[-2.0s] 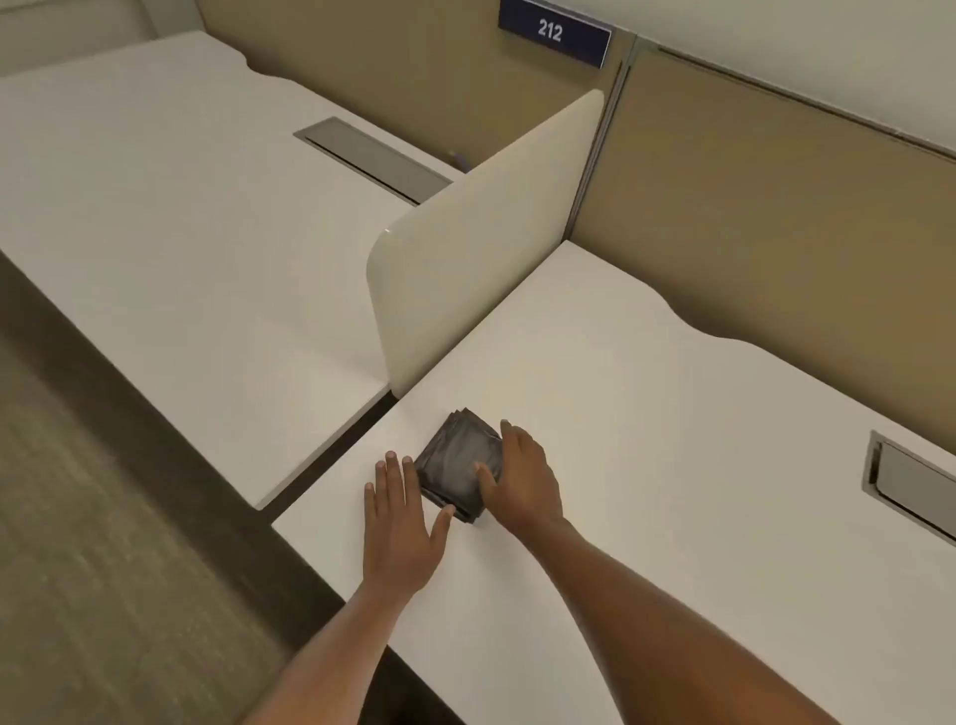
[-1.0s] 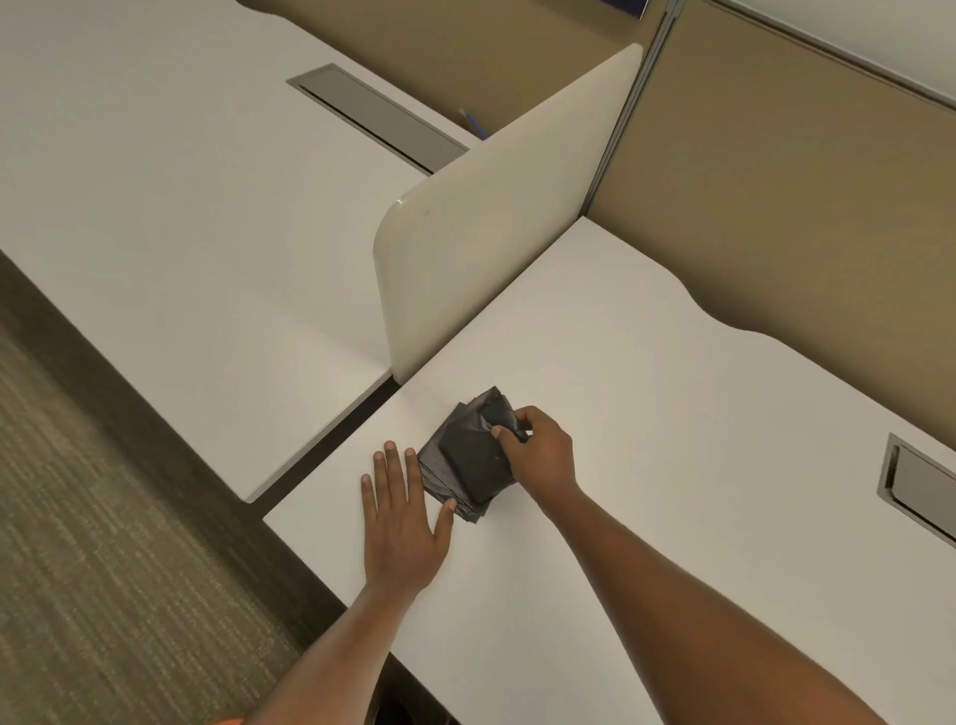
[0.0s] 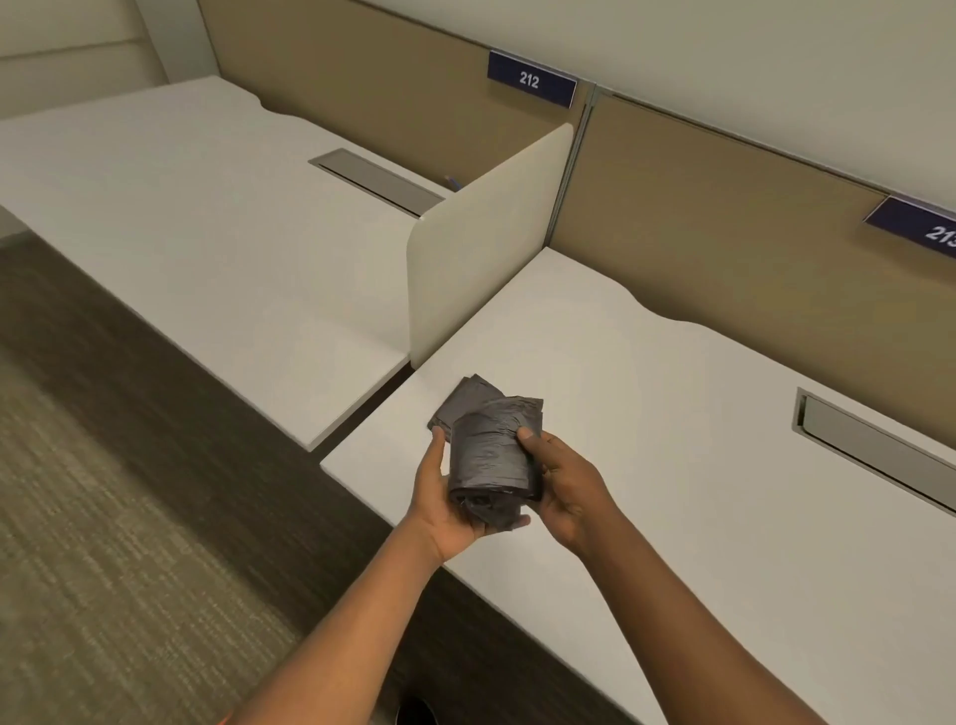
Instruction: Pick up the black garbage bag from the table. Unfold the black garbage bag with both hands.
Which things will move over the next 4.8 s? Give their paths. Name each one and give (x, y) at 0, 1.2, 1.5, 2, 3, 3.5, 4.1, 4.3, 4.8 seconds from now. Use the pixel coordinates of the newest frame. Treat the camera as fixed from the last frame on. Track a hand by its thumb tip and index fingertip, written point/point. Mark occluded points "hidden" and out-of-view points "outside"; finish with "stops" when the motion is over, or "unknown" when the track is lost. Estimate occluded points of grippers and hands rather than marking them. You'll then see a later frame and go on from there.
black garbage bag: (494, 460) outside outside outside hidden hidden hidden hidden hidden
left hand: (448, 426)/(510, 453) outside outside outside unknown
right hand: (516, 433)/(509, 435) outside outside outside unknown

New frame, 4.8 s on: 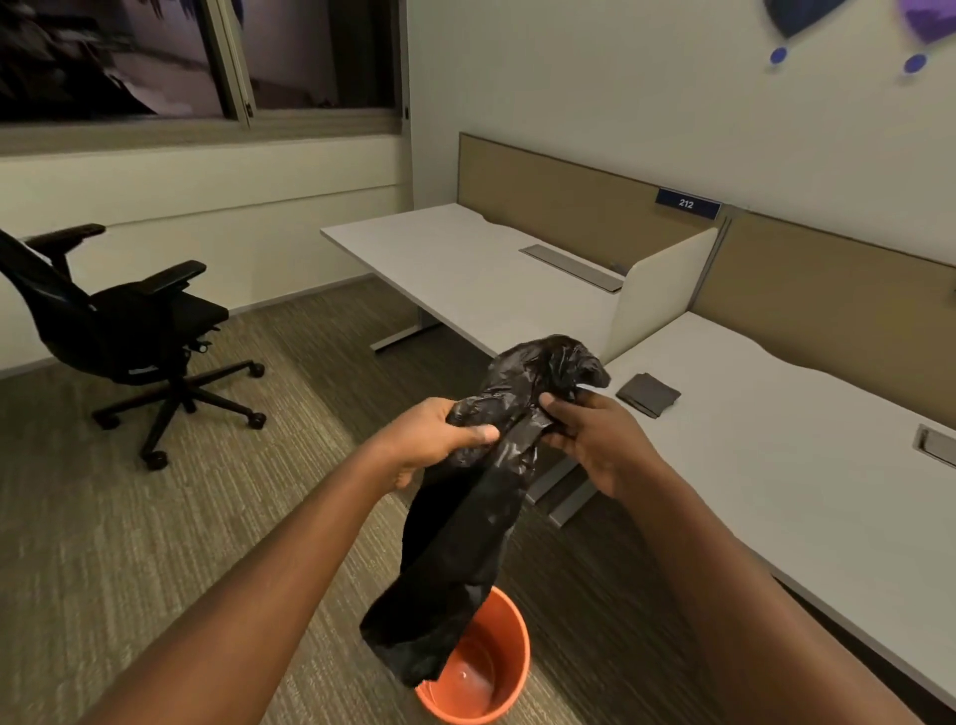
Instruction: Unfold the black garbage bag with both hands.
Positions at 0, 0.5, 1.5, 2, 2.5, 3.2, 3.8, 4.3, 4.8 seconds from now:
black garbage bag: (471, 501) (476, 448) (471, 489) (484, 501) (498, 469) (494, 480) (497, 466) (513, 508) (548, 519)
left hand: (500, 434)/(497, 429) (420, 338)/(433, 361) (459, 373)/(464, 381) (494, 393)/(483, 368) (459, 333)/(469, 357) (444, 352)/(450, 372) (394, 342)/(401, 368) (474, 436)/(479, 434) (495, 434)/(514, 342)
right hand: (540, 401)/(535, 397) (592, 385)/(616, 366) (536, 408)/(527, 407) (551, 378)/(529, 406) (602, 380)/(575, 393) (569, 358)/(551, 391) (552, 403)/(540, 418) (542, 470)/(524, 474) (559, 444)/(542, 445)

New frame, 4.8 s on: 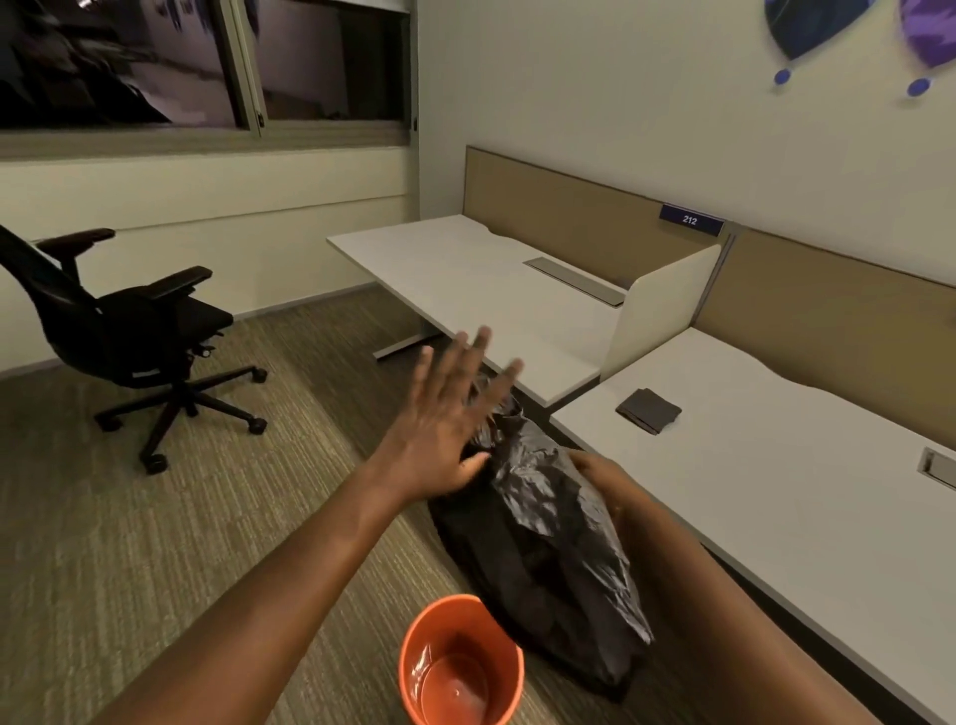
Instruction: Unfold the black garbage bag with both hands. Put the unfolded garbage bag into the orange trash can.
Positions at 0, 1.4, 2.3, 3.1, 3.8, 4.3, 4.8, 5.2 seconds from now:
black garbage bag: (541, 538) (485, 506) (484, 509) (498, 540) (504, 575) (494, 627) (455, 608) (463, 630)
left hand: (489, 450)/(510, 358) (402, 400)/(406, 408) (458, 399)/(470, 417) (427, 525)/(427, 532) (422, 569)/(431, 573) (380, 571)/(400, 594) (381, 584)/(385, 587) (403, 634)/(407, 624)
right hand: (554, 461)/(537, 462) (574, 417)/(559, 435) (548, 559)/(539, 550) (560, 529)/(567, 536) (585, 557)/(575, 564) (572, 537)/(561, 549) (527, 566)/(518, 576) (516, 611)/(508, 603)

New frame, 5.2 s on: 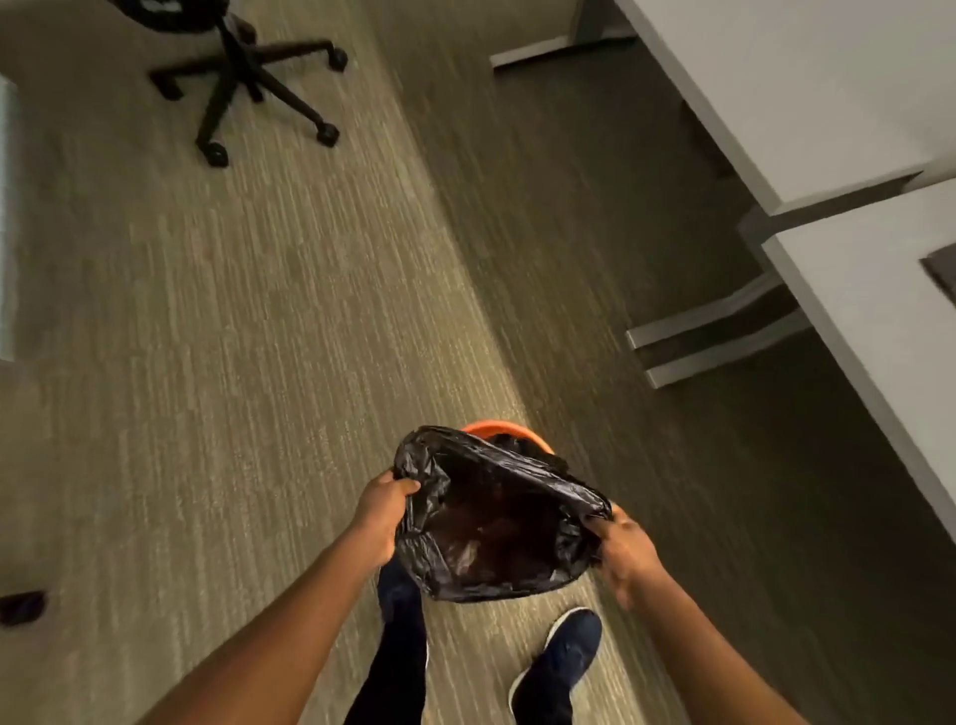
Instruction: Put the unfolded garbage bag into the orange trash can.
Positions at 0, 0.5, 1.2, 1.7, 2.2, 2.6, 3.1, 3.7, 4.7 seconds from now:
black garbage bag: (497, 516) (505, 516) (497, 468) (491, 477) (493, 487) (493, 496) (492, 495) (495, 488) (490, 471)
orange trash can: (505, 433) (505, 433) (505, 433) (505, 433) (505, 433) (505, 433) (505, 433) (488, 479) (478, 457)
left hand: (417, 492)/(426, 478) (446, 455)/(452, 467) (445, 426)/(434, 446) (429, 481)/(428, 490) (418, 516)/(417, 515) (441, 564)/(445, 557) (431, 546)/(435, 535) (428, 502)/(433, 499) (445, 480)/(441, 468)
right hand: (579, 522)/(572, 503) (575, 484)/(569, 481) (552, 425)/(555, 438) (562, 479)/(559, 485) (565, 527)/(561, 518) (546, 567)/(541, 562) (541, 563)/(532, 563) (567, 479)/(554, 492) (567, 463)/(573, 467)

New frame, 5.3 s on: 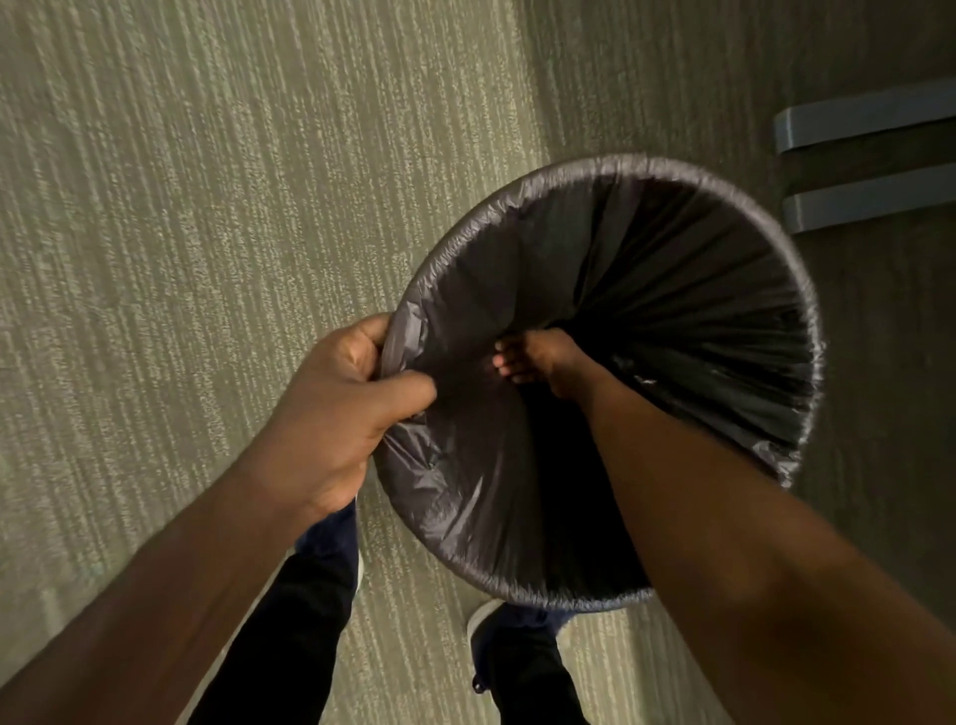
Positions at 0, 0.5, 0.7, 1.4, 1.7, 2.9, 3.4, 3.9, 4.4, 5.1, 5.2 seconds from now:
black garbage bag: (597, 381) (596, 350) (562, 292) (515, 269) (514, 271) (547, 247) (505, 211) (533, 235) (660, 256) (917, 297) (950, 308)
orange trash can: (597, 383) (641, 353) (583, 292) (530, 285) (528, 296) (559, 272) (526, 227) (566, 238) (752, 266) outside outside
left hand: (434, 396)/(461, 343) (446, 368)/(465, 312) (432, 331)/(434, 284) (374, 272)/(362, 275) (415, 393)/(412, 383) (442, 350)/(440, 346) (425, 334)/(432, 312) (467, 341)/(473, 340) (589, 356)/(582, 354) (754, 367)/(769, 362) (784, 347)/(807, 358)
right hand: (518, 344)/(504, 357) (538, 335)/(561, 328) (490, 421)/(501, 432) (642, 328)/(607, 336) (608, 397)/(596, 389) (492, 385)/(485, 385) (614, 310)/(566, 318) (578, 352)/(579, 348) (630, 378)/(620, 373) (808, 393)/(801, 387) (825, 392)/(822, 380)

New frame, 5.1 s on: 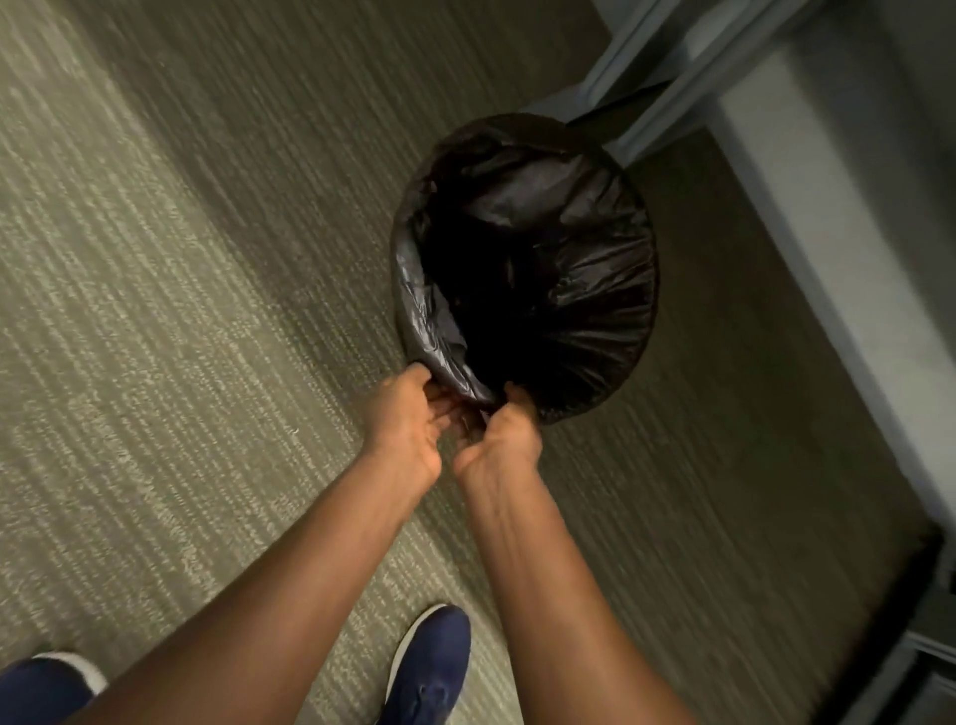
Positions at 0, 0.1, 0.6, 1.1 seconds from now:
black garbage bag: (524, 266) (550, 267) (628, 236) (681, 203)
orange trash can: (523, 269) (544, 271) (616, 244) (654, 225)
left hand: (435, 378)/(447, 368) (447, 349)/(464, 353) (543, 281)/(555, 287) (526, 346)/(516, 355)
right hand: (500, 381)/(481, 380) (516, 374)/(499, 366) (589, 319)/(576, 306) (670, 282)/(652, 292)

